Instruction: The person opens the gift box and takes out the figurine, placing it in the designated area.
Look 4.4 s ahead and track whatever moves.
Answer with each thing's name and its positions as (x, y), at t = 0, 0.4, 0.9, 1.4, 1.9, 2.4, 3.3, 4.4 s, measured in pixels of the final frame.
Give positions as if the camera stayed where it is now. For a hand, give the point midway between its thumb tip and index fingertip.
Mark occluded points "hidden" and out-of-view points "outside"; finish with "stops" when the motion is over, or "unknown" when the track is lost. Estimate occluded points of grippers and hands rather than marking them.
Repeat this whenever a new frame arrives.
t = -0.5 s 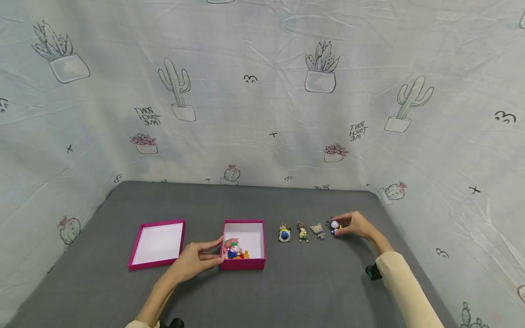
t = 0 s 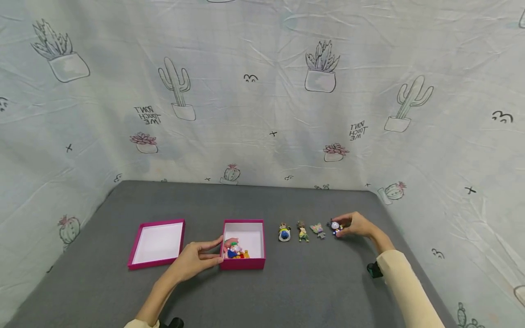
right hand: (333, 230) (333, 230) (336, 218) (300, 224) (260, 231) (241, 232) (223, 248) (239, 234)

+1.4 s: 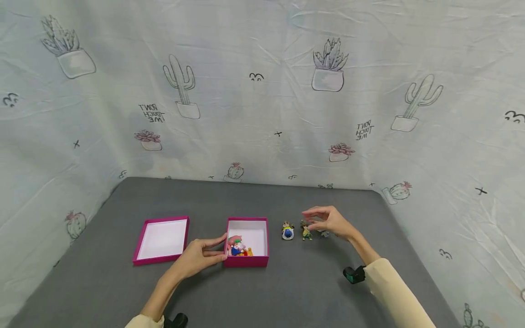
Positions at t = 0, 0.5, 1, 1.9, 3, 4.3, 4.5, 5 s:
pink and green star figurine: (235, 240) (235, 240) (235, 240) hidden (238, 235) (239, 237) (240, 237) (243, 221)
right hand: (305, 222) (265, 229) (245, 230) (228, 245) (243, 232) (237, 239) (237, 239) (240, 226)

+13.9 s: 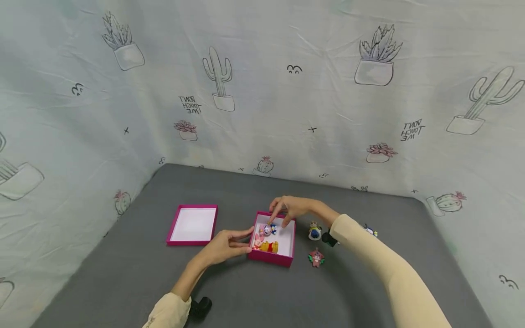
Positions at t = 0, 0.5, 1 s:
right hand: (273, 227) (264, 232) (263, 234)

